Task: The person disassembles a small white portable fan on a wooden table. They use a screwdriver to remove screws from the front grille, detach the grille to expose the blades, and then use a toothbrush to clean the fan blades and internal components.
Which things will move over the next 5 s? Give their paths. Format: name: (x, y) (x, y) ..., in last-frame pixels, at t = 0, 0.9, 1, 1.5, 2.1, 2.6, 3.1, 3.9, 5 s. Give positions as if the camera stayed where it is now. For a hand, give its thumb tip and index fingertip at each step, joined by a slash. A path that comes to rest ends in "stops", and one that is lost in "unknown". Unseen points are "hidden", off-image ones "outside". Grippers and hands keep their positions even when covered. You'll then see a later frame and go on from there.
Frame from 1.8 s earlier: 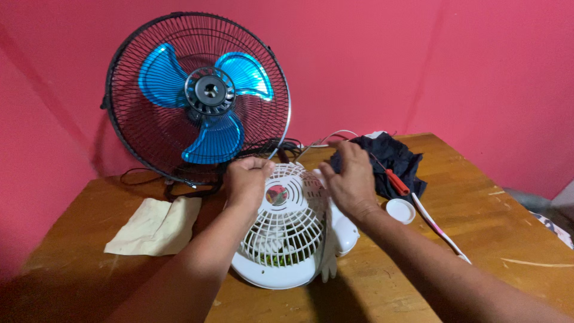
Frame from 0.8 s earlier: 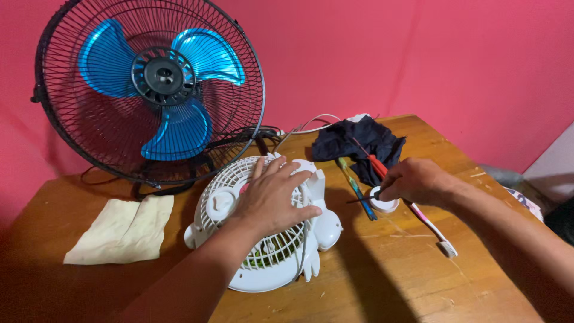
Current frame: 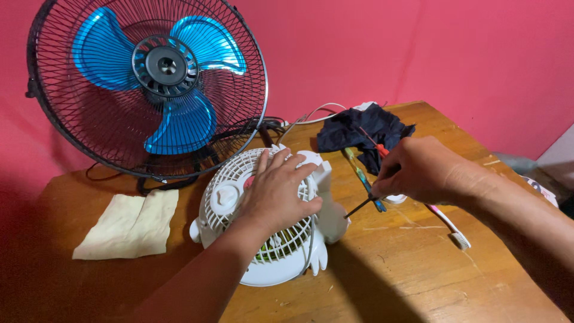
black-handled screwdriver: (371, 198) (347, 202) (347, 200) (351, 201) (345, 210) (345, 207) (345, 205) (347, 188) (348, 185)
left hand: (316, 202)/(313, 167) (316, 207)/(307, 170) (316, 207)/(306, 169) (312, 208)/(308, 169) (324, 213)/(324, 185) (347, 217)/(340, 193) (353, 221)/(348, 193) (359, 217)/(345, 189) (356, 214)/(345, 183)
right hand: (374, 191)/(386, 185) (340, 194)/(357, 184) (338, 194)/(353, 186) (352, 195)/(355, 191) (323, 181)/(333, 166) (331, 210)/(329, 181) (346, 197)/(334, 178) (337, 196)/(341, 172) (346, 188)/(353, 169)

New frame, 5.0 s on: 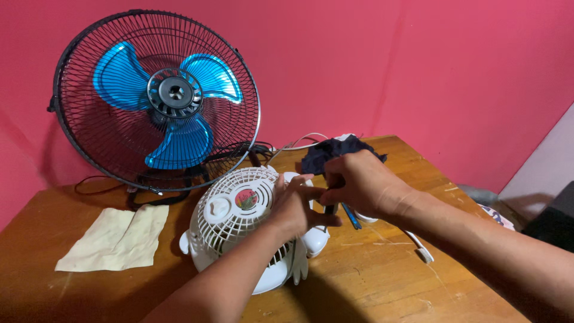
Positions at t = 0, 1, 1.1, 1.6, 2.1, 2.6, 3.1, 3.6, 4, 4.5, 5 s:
small white portable fan: (251, 229) (252, 231) (252, 230) (250, 231) (253, 230) (255, 229) (254, 226) (253, 228) (258, 228) (264, 231) (265, 235)
black-handled screwdriver: (331, 202) (336, 203) (337, 203) (334, 204) (332, 202) (340, 200) (348, 194) (374, 238) (355, 234) (359, 235) (346, 239)
left hand: (338, 229)/(329, 203) (332, 216)/(333, 202) (332, 216)/(333, 203) (335, 226)/(326, 202) (333, 233)/(328, 213) (337, 231)/(332, 210) (299, 252)/(312, 235) (282, 250)/(285, 247) (309, 251)/(328, 221) (322, 252)/(324, 224) (322, 246)/(330, 218)
right hand: (330, 204)/(335, 188) (336, 208)/(336, 189) (334, 202)/(346, 188) (329, 202)/(343, 192) (331, 206)/(338, 193) (340, 201)/(343, 195) (351, 191)/(348, 188) (361, 236)/(360, 239) (336, 259)/(332, 242) (337, 239)/(344, 237) (340, 222)/(322, 224)

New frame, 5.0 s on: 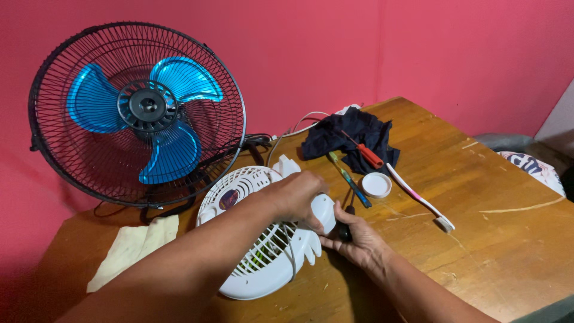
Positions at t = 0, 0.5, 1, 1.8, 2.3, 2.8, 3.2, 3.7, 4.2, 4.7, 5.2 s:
small white portable fan: (260, 230) (263, 229) (253, 231) (257, 222) (263, 206) (278, 198) (284, 202) (285, 203) (294, 188) (286, 229) (276, 246)
black-handled screwdriver: (347, 217) (348, 210) (346, 200) (349, 217) (359, 192) (387, 164) (375, 184) (373, 196) (387, 176) (378, 205) (360, 209)
gray fan power cord: (291, 249) (291, 249) (287, 252) (257, 210) (267, 208) (226, 206) (242, 185) (235, 191) (240, 180) (247, 170) (245, 139)
left hand: (317, 233)/(322, 201) (322, 227)/(322, 195) (291, 261)/(292, 250) (258, 271)/(262, 244) (271, 264)/(263, 258) (218, 246)/(217, 252) (234, 223)/(239, 225) (227, 223)/(234, 230) (212, 219)/(215, 217) (246, 174)/(245, 179) (230, 141)/(234, 139)
right hand: (338, 201)/(321, 205) (337, 196)/(325, 199) (320, 204)/(317, 210) (324, 196)/(323, 201) (328, 190)/(329, 193) (351, 161)/(350, 166) (347, 183)/(340, 186) (337, 210)/(354, 205) (356, 187)/(362, 185) (355, 221)/(350, 204) (339, 227)/(356, 220)

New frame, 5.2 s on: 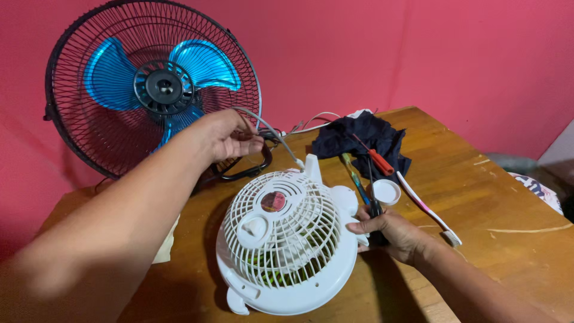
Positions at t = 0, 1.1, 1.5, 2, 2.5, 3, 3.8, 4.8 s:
small white portable fan: (287, 239) (274, 232) (281, 212) (280, 212) (281, 212) (277, 214) (270, 215) (270, 217)
black-handled screwdriver: (375, 211) (397, 200) (381, 210) (365, 215) (355, 213) (341, 211) (333, 218) (334, 215)
gray fan power cord: (269, 128) (310, 203) (310, 201) (310, 201) (310, 201) (310, 201) (271, 133) (243, 147)
left hand: (253, 129)/(256, 127) (325, 209)/(280, 161) (323, 202)/(298, 155) (324, 204)/(308, 157) (325, 203)/(308, 155) (314, 199)/(306, 155) (263, 119)/(266, 120) (300, 169)/(291, 146)
right hand: (352, 227)/(370, 221) (385, 204)/(396, 211) (381, 210)/(392, 209) (365, 211)/(379, 209) (352, 207)/(366, 204) (334, 200)/(354, 195) (336, 217)/(343, 208) (334, 204)/(337, 199)

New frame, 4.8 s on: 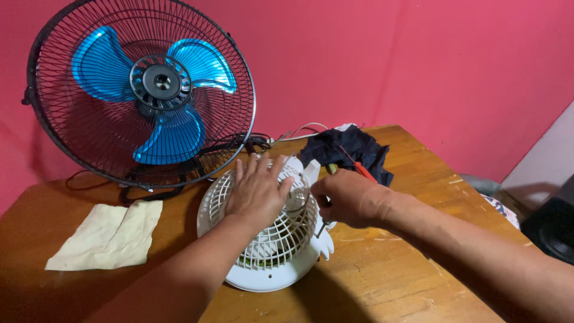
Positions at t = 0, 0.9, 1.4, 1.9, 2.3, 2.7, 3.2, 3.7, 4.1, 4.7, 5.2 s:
black-handled screwdriver: (325, 224) (323, 222) (319, 223) (320, 224) (319, 228) (320, 224) (318, 225) (318, 210) (318, 202) (323, 206) (325, 211)
left hand: (294, 177)/(284, 154) (304, 202)/(282, 162) (304, 208)/(284, 161) (311, 201)/(284, 161) (306, 202)/(282, 162) (303, 205)/(284, 164) (310, 199)/(296, 169) (326, 219)/(322, 188) (331, 225)/(319, 198) (328, 223)/(329, 196) (333, 229)/(331, 204)
right hand: (325, 214)/(328, 209) (340, 216)/(308, 213) (315, 214)/(294, 213) (318, 209)/(315, 205) (320, 216)/(321, 192) (319, 211)/(301, 213) (319, 209)/(310, 182) (314, 216)/(312, 191) (317, 200)/(325, 188) (329, 204)/(334, 192) (325, 211)/(337, 199)

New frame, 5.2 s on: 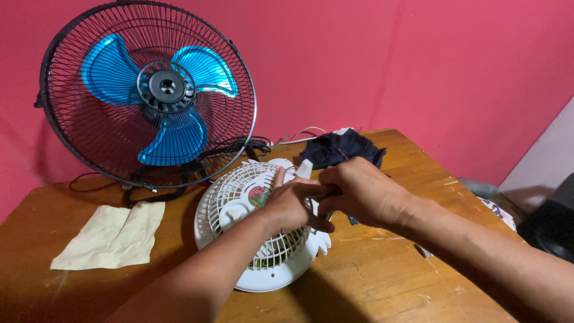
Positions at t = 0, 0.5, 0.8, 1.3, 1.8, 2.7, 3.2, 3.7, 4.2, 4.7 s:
right hand: (324, 212)/(336, 200) (334, 203)/(338, 193) (331, 201)/(347, 189) (336, 198)/(352, 193) (326, 196)/(337, 188) (330, 196)/(344, 184) (328, 198)/(342, 194) (327, 201)/(346, 195) (331, 202)/(351, 203) (329, 207)/(343, 205)

